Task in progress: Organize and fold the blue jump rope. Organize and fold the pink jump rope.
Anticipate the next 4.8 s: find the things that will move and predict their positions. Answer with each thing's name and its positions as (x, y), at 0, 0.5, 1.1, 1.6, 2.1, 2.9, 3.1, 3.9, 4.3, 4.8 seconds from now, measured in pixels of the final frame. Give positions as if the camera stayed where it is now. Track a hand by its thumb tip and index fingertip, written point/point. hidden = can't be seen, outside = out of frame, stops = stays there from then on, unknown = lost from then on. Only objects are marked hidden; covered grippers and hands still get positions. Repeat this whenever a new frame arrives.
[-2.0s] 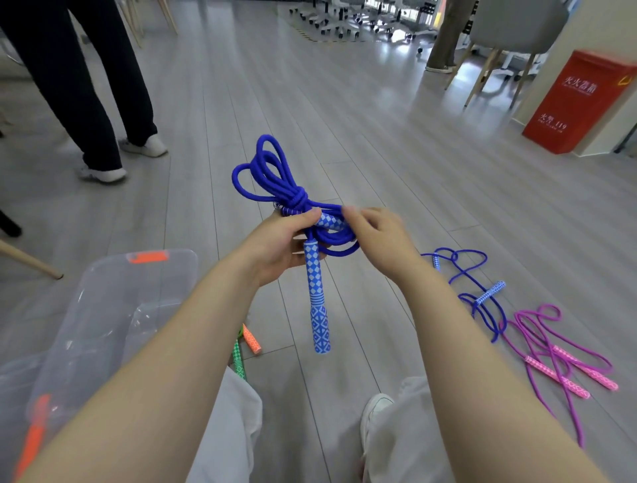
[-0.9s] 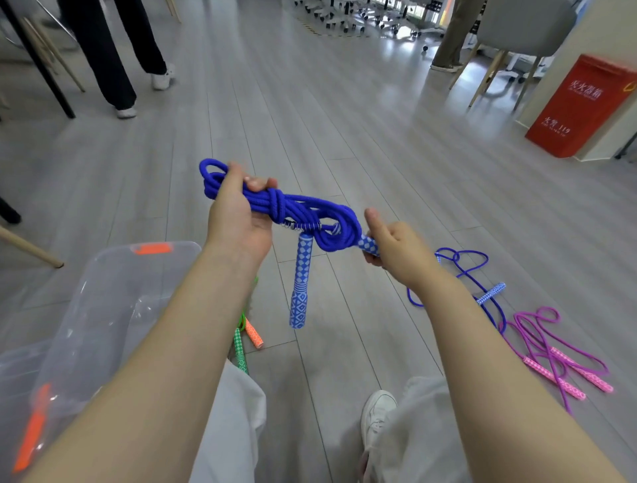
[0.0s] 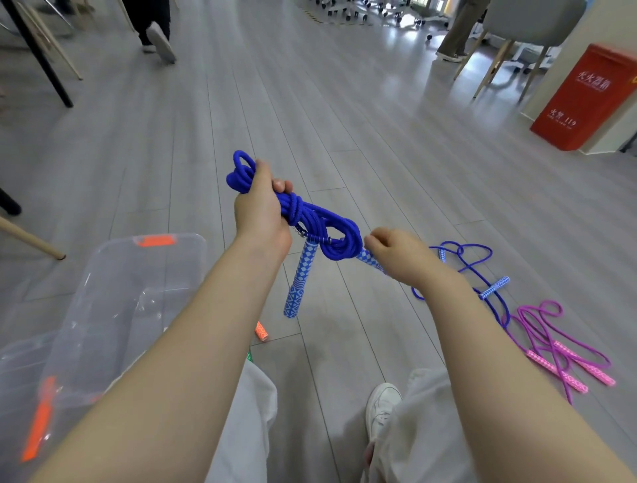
bundled blue jump rope: (299, 213) (321, 211) (292, 222) (259, 279) (259, 292) (274, 278) stops
pink jump rope: (555, 345) (555, 345) (555, 345) (555, 345) (555, 345) (555, 345) (555, 345) (555, 345) (543, 340) (523, 326)
loose blue jump rope: (476, 279) (476, 279) (476, 279) (476, 279) (476, 279) (476, 279) (476, 279) (476, 279) (476, 279) (442, 282)
left hand: (265, 162)/(270, 183) (320, 164)/(321, 177) (302, 233)/(297, 229) (265, 289)/(258, 287) (257, 310)/(253, 298) (340, 271)/(340, 262) (364, 289)/(364, 279) (383, 331)/(385, 325) (382, 330)/(383, 327) (380, 321)/(380, 320)
right hand: (371, 238)/(372, 256) (321, 230)/(326, 227) (293, 224)/(291, 228) (288, 286)/(287, 283) (295, 304)/(292, 302) (430, 289)/(428, 292) (462, 309)/(470, 307) (492, 344)/(505, 336) (487, 329)/(491, 338) (419, 314)/(424, 314)

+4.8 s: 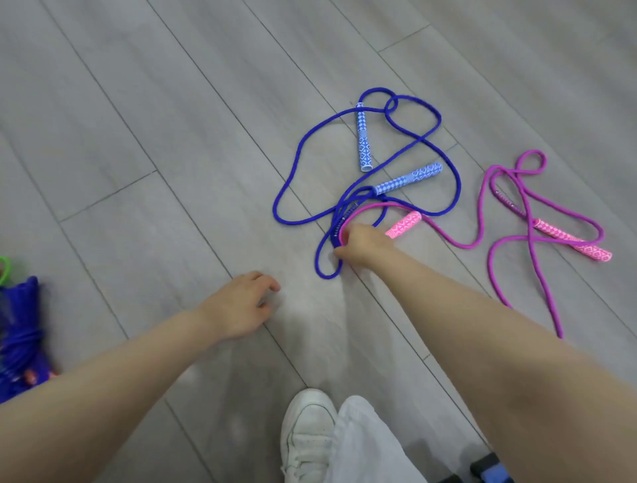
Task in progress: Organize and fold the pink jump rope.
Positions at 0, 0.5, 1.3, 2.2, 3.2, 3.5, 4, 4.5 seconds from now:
pink jump rope: (503, 224) (352, 251) outside hidden hidden hidden hidden hidden
loose blue jump rope: (368, 179) (230, 206) outside stops
left hand: (267, 302)/(273, 290) (160, 313)/(165, 311) (85, 353)/(108, 331) unknown
right hand: (338, 252)/(347, 248) (165, 350)/(166, 348) (136, 279)/(137, 305) unknown

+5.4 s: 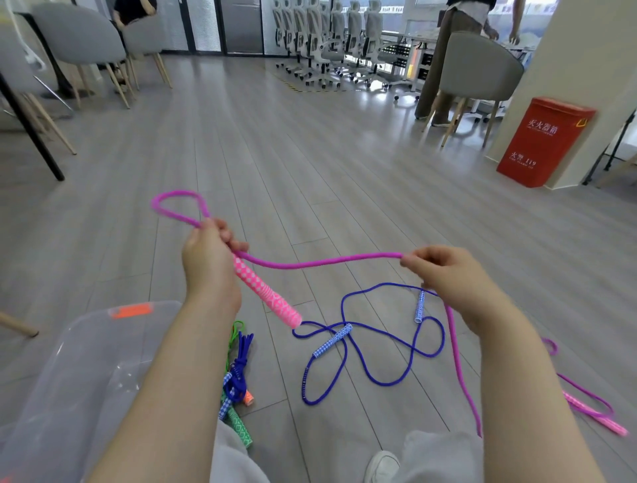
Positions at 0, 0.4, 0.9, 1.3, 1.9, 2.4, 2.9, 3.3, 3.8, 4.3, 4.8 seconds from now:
pink jump rope: (249, 261) (319, 258) (325, 265) (252, 246) (304, 260) (302, 256) (252, 252) (298, 254) (318, 257) (270, 248) (305, 248)
left hand: (211, 222)/(222, 225) (317, 234)/(333, 249) (326, 244)/(344, 255) (239, 224)/(252, 230) (317, 249)/(319, 251) (305, 231)/(312, 240) (229, 231)/(230, 234) (301, 235)/(311, 244) (328, 244)/(333, 255) (268, 221)/(275, 235) (312, 226)/(322, 234)
right hand: (400, 256)/(398, 266) (332, 252)/(325, 257) (345, 244)/(335, 245) (378, 244)/(382, 257) (342, 251)/(340, 238) (314, 267)/(311, 262) (367, 258)/(379, 273) (346, 242)/(339, 248) (333, 245)/(329, 249) (360, 244)/(346, 239) (314, 249)/(313, 248)

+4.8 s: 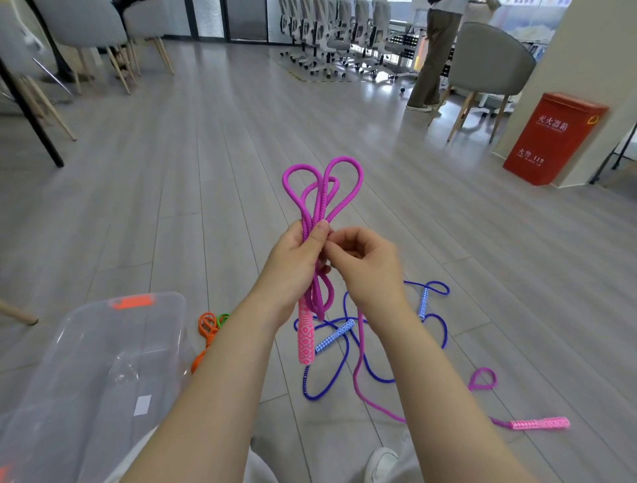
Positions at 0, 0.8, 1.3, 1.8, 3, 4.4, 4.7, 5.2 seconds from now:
pink jump rope: (317, 244) (271, 232) (323, 248) (279, 228) (283, 236) (301, 243) (261, 229) (324, 255)
left hand: (324, 221)/(334, 229) (273, 209)/(284, 221) (330, 232)/(342, 243) (273, 200)/(282, 211) (274, 212)/(291, 221) (307, 223)/(316, 223) (260, 211)/(270, 216) (329, 236)/(342, 240)
right hand: (326, 245)/(325, 244) (359, 241)/(354, 243) (343, 242)/(338, 247) (373, 235)/(377, 244) (341, 253)/(342, 251) (347, 253)/(352, 257) (387, 255)/(375, 256) (357, 244)/(333, 229)

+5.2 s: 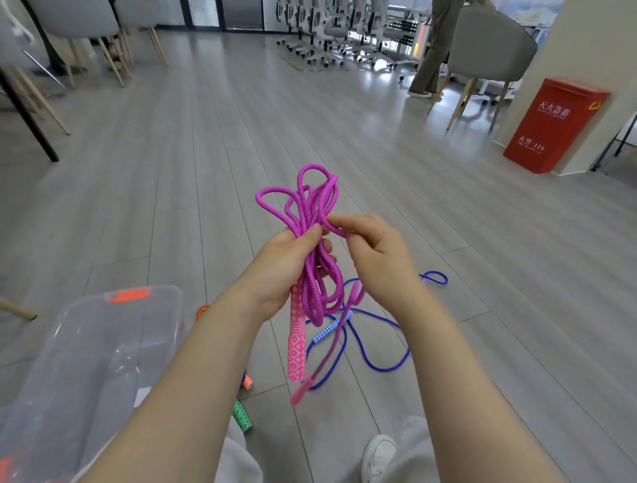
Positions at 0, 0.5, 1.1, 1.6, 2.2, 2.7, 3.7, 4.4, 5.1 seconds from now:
pink jump rope: (314, 244) (315, 250) (251, 218) (255, 209) (282, 231) (323, 265) (364, 384) (328, 283) (301, 264)
left hand: (319, 225)/(332, 228) (321, 226)/(336, 239) (241, 195)/(260, 202) (247, 188)/(265, 192) (283, 213)/(294, 226) (338, 247)/(348, 263) (360, 391)/(356, 386) (315, 291)/(314, 276) (306, 271)/(306, 272)
right hand: (347, 233)/(323, 217) (333, 247)/(338, 230) (361, 258)/(361, 278) (373, 246)/(369, 243) (356, 243)/(350, 245) (338, 249)/(353, 242) (362, 305)/(363, 305) (357, 237)/(352, 236) (335, 295)/(331, 300)

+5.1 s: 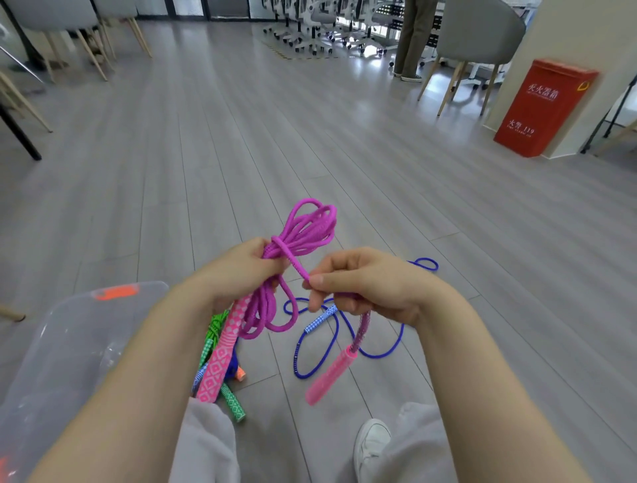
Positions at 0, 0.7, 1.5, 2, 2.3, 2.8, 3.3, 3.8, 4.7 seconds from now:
pink jump rope: (279, 254) (317, 346) (291, 296) (282, 274) (277, 261) (261, 251) (269, 266) (284, 281) (302, 309)
left hand: (286, 261)/(286, 262) (313, 371)/(306, 355) (294, 307)/(283, 313) (276, 274)/(268, 288) (278, 268)/(271, 279) (261, 270)/(268, 274) (257, 295)/(286, 273) (269, 304)/(295, 297) (298, 315)/(286, 321)
right hand: (311, 283)/(307, 288) (322, 330)/(315, 327) (306, 286)/(301, 276) (307, 270)/(300, 266) (288, 266)/(294, 270) (265, 270)/(257, 294) (284, 281)/(297, 292) (322, 298)/(340, 307) (290, 278)/(317, 282)

